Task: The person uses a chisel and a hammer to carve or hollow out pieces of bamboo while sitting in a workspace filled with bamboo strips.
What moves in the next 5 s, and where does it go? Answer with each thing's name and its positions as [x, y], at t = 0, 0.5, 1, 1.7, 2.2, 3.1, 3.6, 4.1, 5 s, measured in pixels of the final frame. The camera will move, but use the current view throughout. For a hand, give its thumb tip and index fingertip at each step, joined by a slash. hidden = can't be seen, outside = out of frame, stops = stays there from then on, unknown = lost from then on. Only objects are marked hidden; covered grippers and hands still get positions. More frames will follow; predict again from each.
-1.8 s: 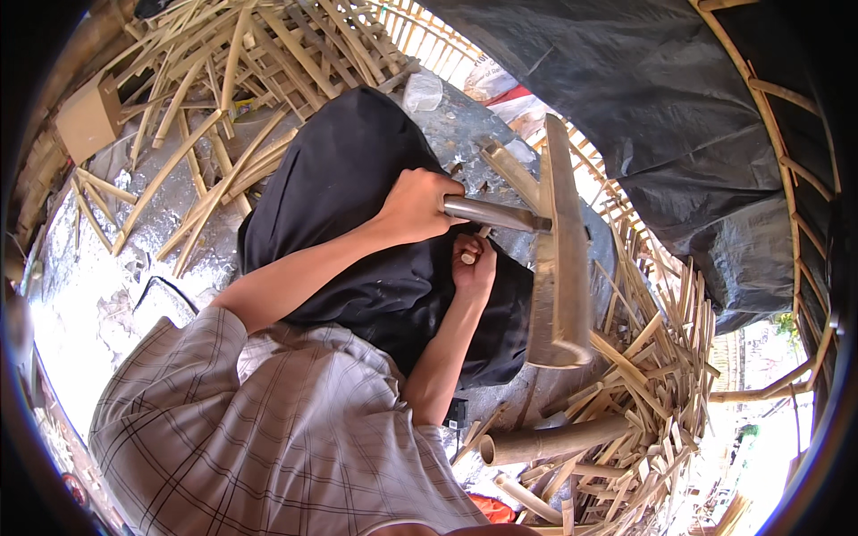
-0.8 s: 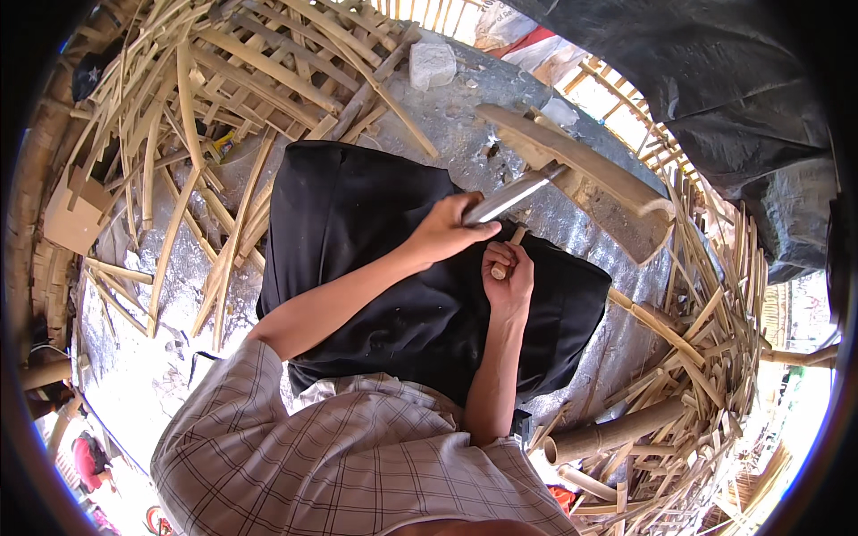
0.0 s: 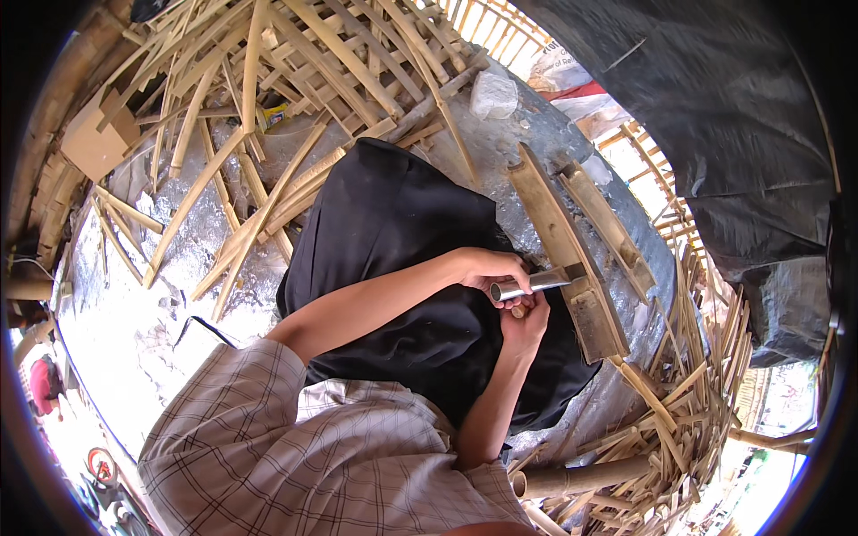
steel chisel: [536, 281] [542, 274] [502, 141] [516, 147] [496, 134] [551, 169] [602, 183] [607, 206] [605, 216]
wooden-handled hammer: [519, 307] [512, 303] [529, 257] [548, 225] [542, 228] [596, 266] [630, 251] [688, 269] [656, 246]
half-round bamboo section: [568, 259] [571, 259] [525, 108] [546, 90] [525, 92] [603, 113] [645, 147] [650, 170] [644, 184]
left hand: [532, 291]/[530, 295] [538, 298]/[537, 287] [489, 161]/[494, 178] [482, 169]/[489, 182] [470, 151]/[477, 163] [527, 205]/[521, 202] [595, 209]/[573, 206] [601, 227]/[579, 228] [588, 247]/[579, 242]
right hand: [537, 285]/[531, 286] [525, 278]/[513, 274] [519, 271]/[528, 277] [537, 235]/[544, 225] [534, 241]/[537, 249] [583, 272]/[581, 284] [617, 265]/[617, 265] [657, 275]/[659, 265] [638, 290]/[644, 292]

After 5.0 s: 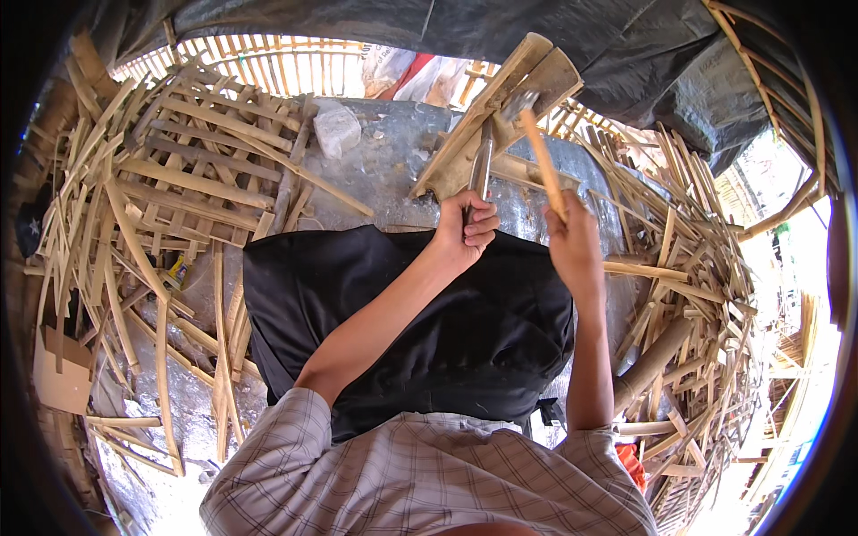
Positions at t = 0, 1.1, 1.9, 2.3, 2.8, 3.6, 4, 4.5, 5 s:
steel chisel: [481, 167] [451, 150] [478, 158] [481, 165] [480, 166] [483, 169] [479, 169] [472, 162] [471, 164]
wooden-handled hammer: [543, 158] [494, 143] [545, 152] [524, 160] [523, 163] [565, 149] [611, 139] [599, 124] [623, 106]
half-round bamboo section: [496, 115] [455, 85] [491, 110] [501, 112] [502, 112] [504, 116] [501, 114] [492, 107] [491, 106]
left hand: [486, 203]/[476, 205] [468, 183]/[466, 179] [490, 197]/[483, 196] [491, 200]/[484, 201] [490, 202]/[484, 201] [493, 205]/[488, 203] [489, 207]/[484, 205] [482, 199]/[474, 200] [484, 200]/[476, 202]
right hand: [553, 205]/[560, 203] [518, 185]/[527, 179] [555, 201]/[565, 206] [535, 202]/[541, 203] [532, 209]/[543, 210] [549, 189]/[558, 184] [560, 181]/[571, 179] [564, 178]/[566, 186] [587, 168]/[592, 174]

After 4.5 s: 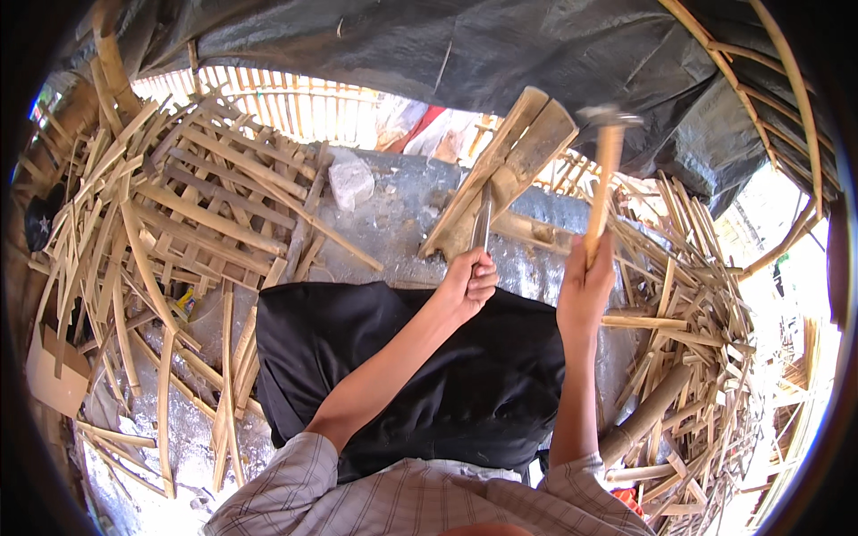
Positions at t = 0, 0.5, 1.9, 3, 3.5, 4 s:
steel chisel: [481, 225] [480, 227] [479, 233] [468, 244] [464, 256] [459, 253]
wooden-handled hammer: [602, 188] [624, 170] [568, 197] [528, 273] [485, 266] [538, 242]
left hand: [490, 261]/[481, 262] [492, 263]/[484, 264] [486, 265]/[480, 266] [476, 271]/[469, 273] [470, 275]/[456, 284] [468, 277]/[454, 284]
right hand: [567, 242]/[569, 250] [589, 233]/[594, 237] [576, 250]/[582, 252] [531, 310]/[540, 325] [491, 292]/[499, 288] [536, 281]/[539, 296]

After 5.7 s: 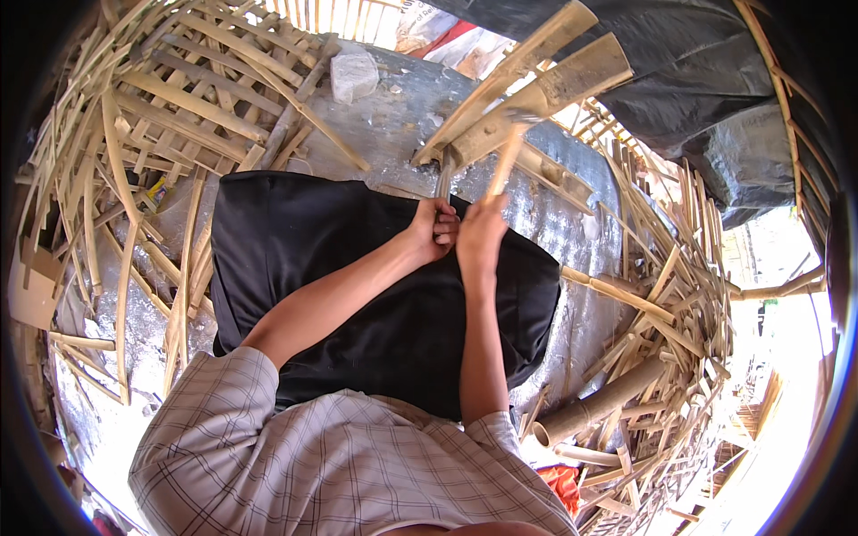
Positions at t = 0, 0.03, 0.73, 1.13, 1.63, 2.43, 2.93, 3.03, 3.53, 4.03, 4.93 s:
steel chisel: [444, 184] [445, 184] [425, 188] [426, 192] [428, 193] [457, 202] [466, 180] [460, 178] [458, 192] [464, 174] [494, 206]
wooden-handled hammer: [505, 163] [483, 174] [457, 197] [477, 205] [475, 204] [477, 207] [496, 187] [496, 183] [520, 181] [515, 182] [542, 202]
half-round bamboo section: [523, 96] [525, 98] [542, 133] [522, 198] stops
left hand: [452, 210]/[437, 214] [452, 210]/[437, 215] [434, 209]/[418, 214] [434, 213]/[417, 217] [432, 213]/[418, 216] [442, 208]/[442, 221] [458, 210]/[464, 217] [459, 211]/[464, 214] [454, 212]/[448, 209] [456, 212]/[456, 197] [462, 240]/[463, 240]
right hand: [477, 204]/[487, 202] [468, 209]/[479, 205] [453, 216]/[452, 230] [464, 208]/[468, 217] [460, 206]/[464, 215] [459, 204]/[459, 212] [476, 209]/[483, 213] [481, 209]/[488, 207] [496, 229]/[503, 214] [469, 225]/[486, 222] [520, 197]/[515, 205]

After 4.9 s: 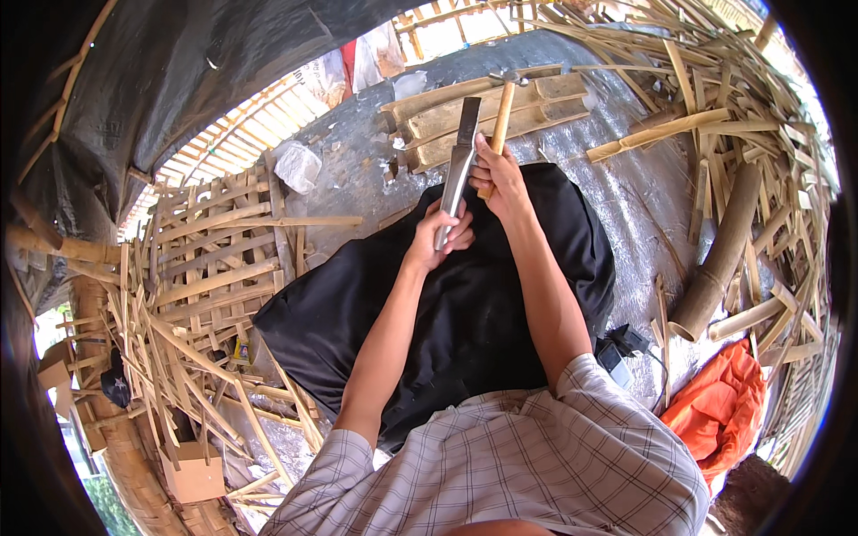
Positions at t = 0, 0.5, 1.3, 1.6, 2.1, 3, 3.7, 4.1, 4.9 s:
steel chisel: [459, 167] [453, 174] [473, 181] [481, 175] [440, 175] [380, 175] [371, 181] [378, 174] [329, 211]
wooden-handled hammer: [501, 123] [505, 126] [535, 127] [536, 111] [474, 121] [473, 106] [402, 154] [454, 110] [415, 152]
left hand: [456, 218]/[461, 216] [441, 219]/[449, 223] [452, 241]/[455, 236] [460, 239]/[464, 202] [430, 238]/[422, 206] [412, 206]/[412, 213] [403, 206]/[399, 217] [406, 199]/[404, 209] [314, 203]/[337, 192]
right hand: [478, 137]/[483, 147] [469, 141]/[486, 144] [512, 128]/[524, 134] [522, 124]/[527, 138] [454, 170]/[452, 168] [460, 154]/[464, 170] [420, 189]/[438, 191] [451, 157]/[460, 174] [421, 199]/[435, 206]

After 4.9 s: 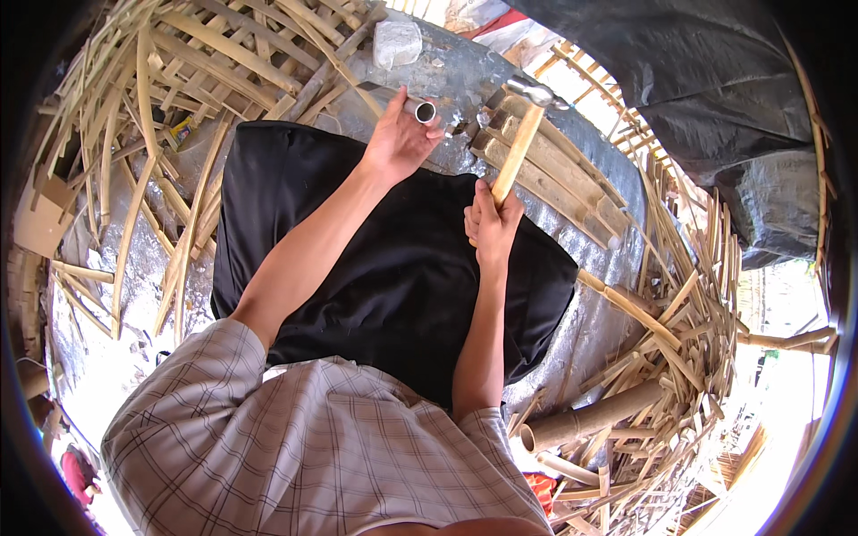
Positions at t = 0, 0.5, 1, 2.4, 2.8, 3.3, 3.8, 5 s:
steel chisel: [406, 106] [386, 93] [351, 75] [469, 70] [496, 113] [575, 248] [549, 192] hidden
wooden-handled hammer: [517, 151] [452, 147] [447, 159] [463, 160] [481, 205] [493, 278] [458, 200] [34, 199]
left hand: [403, 87]/[430, 102] [381, 83]/[413, 78] [429, 90]/[432, 77] [462, 187]/[465, 178] [473, 215]/[484, 200] [467, 281]/[473, 268] [458, 246]/[433, 242] [38, 165]/[48, 206]
right hand: [481, 181]/[484, 198] [441, 184]/[451, 194] [425, 191]/[438, 211] [439, 194]/[444, 175] [512, 179]/[498, 172] [609, 236]/[588, 224] [568, 202]/[547, 168] [464, 194]/[463, 201]

